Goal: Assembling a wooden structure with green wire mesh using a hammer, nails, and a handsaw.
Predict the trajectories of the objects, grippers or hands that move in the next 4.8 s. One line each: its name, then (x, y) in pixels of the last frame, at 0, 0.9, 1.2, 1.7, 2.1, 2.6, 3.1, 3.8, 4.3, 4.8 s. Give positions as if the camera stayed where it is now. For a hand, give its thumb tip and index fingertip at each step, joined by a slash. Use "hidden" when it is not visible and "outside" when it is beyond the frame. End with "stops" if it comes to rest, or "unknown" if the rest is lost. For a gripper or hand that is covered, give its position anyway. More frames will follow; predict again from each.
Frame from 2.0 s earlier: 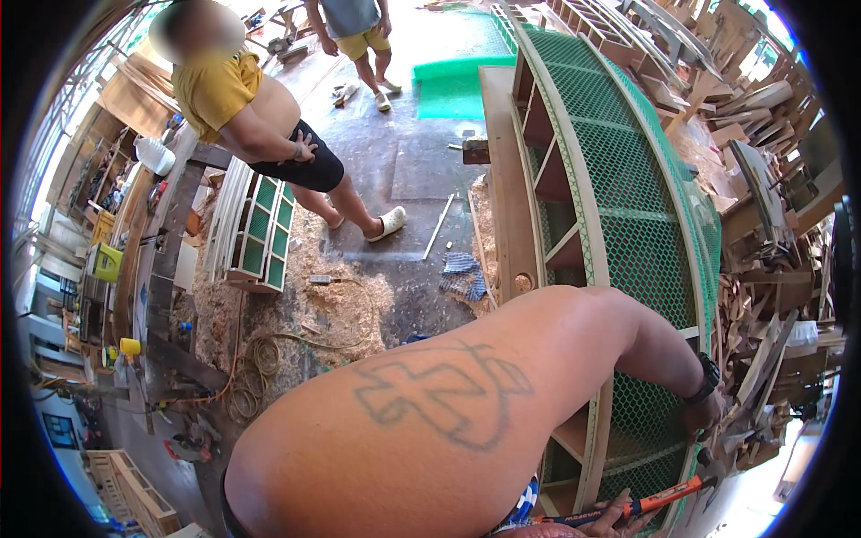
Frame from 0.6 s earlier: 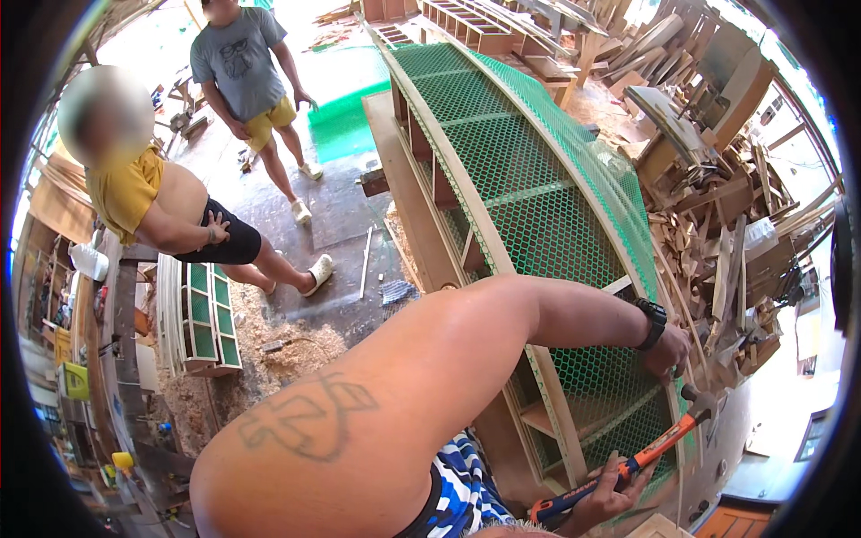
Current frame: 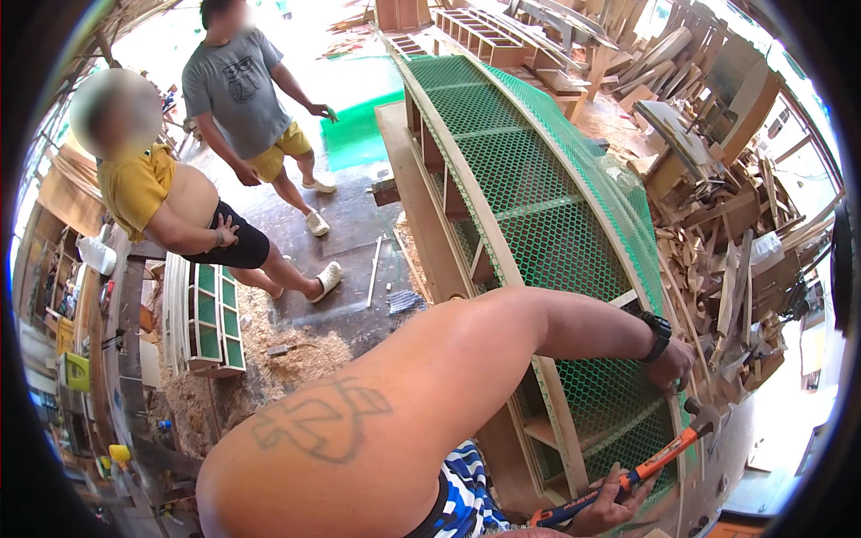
claw hammer with orange and blue handle: (639, 473) (624, 480) (623, 482) (611, 484) (608, 484) (650, 467) (641, 464) (648, 463) (654, 462) (654, 471)
left hand: (663, 401)/(673, 392) (666, 401)/(675, 395) (666, 400)/(675, 394) (670, 399)/(678, 391) (670, 398)/(681, 389) (655, 380)/(663, 375) (657, 377)/(671, 370) stops
right hand: (618, 468)/(644, 462) (621, 472)/(657, 460) (620, 471)/(656, 461) (622, 470)/(658, 462) (629, 469)/(664, 464) (633, 465)/(664, 453) (628, 469)/(675, 445) (635, 469)/(675, 439) (637, 468)/(678, 444) (638, 472)/(680, 452)

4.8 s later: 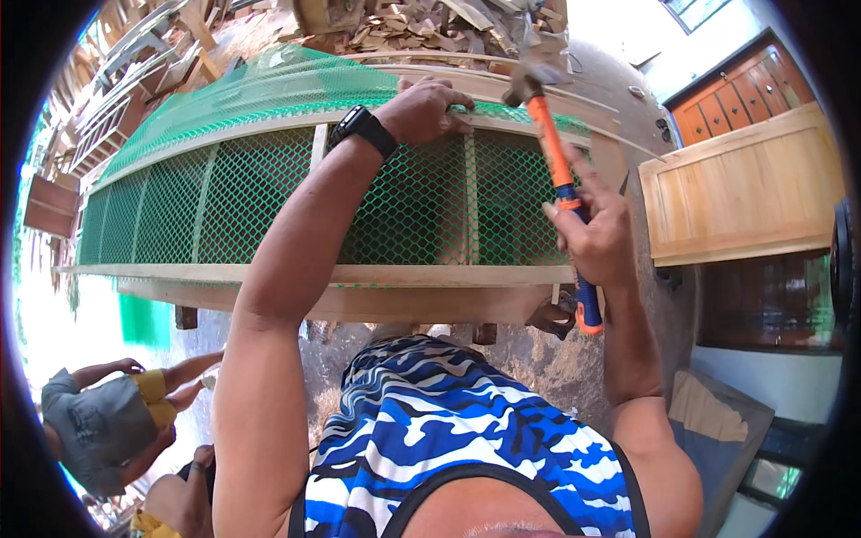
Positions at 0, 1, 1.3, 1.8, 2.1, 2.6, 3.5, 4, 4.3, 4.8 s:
claw hammer with orange and blue handle: (566, 194) (610, 311) (608, 304) (600, 418) outside hidden hidden hidden hidden hidden
left hand: (465, 128)/(468, 105) (536, 289)/(575, 237) (600, 524)/(644, 498) outside outside (465, 528)/(444, 515) (479, 531)/(452, 518) (464, 529)/(445, 513) (462, 530)/(444, 516) (456, 532)/(440, 515)
right hand: (556, 208)/(567, 147) (603, 300)/(617, 298) (603, 287)/(610, 286) (682, 204)/(690, 196) (546, 191)/(540, 157) (326, 186)/(345, 132) (329, 189)/(347, 163) (334, 192)/(350, 167) (337, 191)/(350, 170) (336, 194)/(348, 174)

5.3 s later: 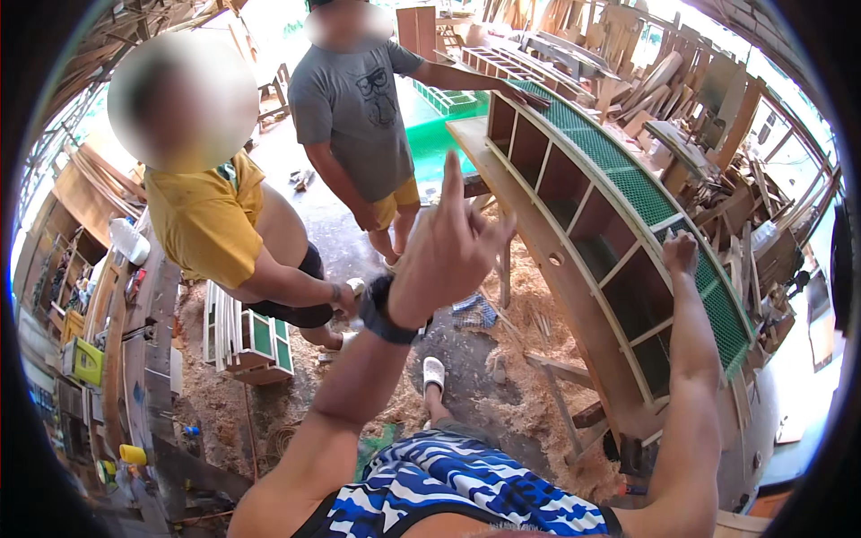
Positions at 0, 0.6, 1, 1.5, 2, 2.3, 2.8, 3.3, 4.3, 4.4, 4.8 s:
left hand: (501, 238)/(456, 164) (558, 169)/(514, 83) (544, 179)/(499, 85) (578, 147)/(517, 64) (566, 129)/(545, 51) (158, 34)/outside unknown

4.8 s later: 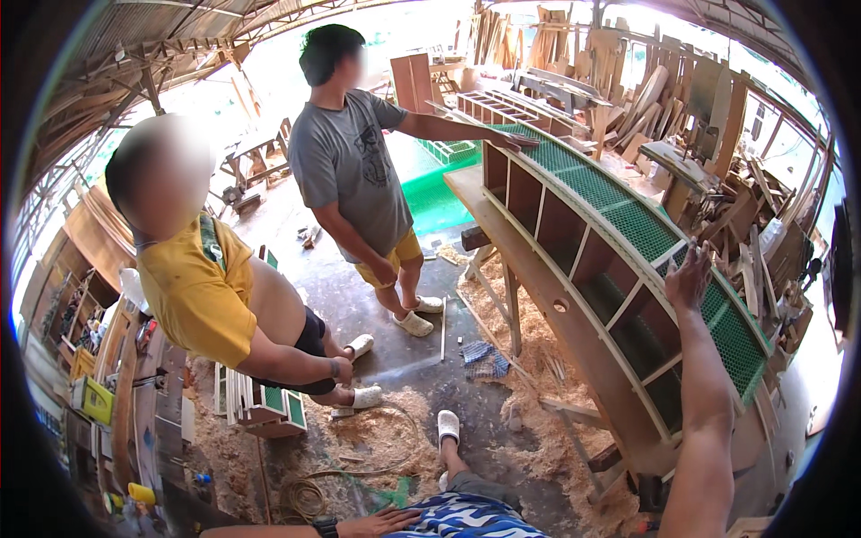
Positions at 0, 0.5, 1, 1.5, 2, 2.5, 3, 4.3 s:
right hand: (678, 254)/(691, 252) (673, 261)/(685, 260) (671, 264)/(681, 265) stops

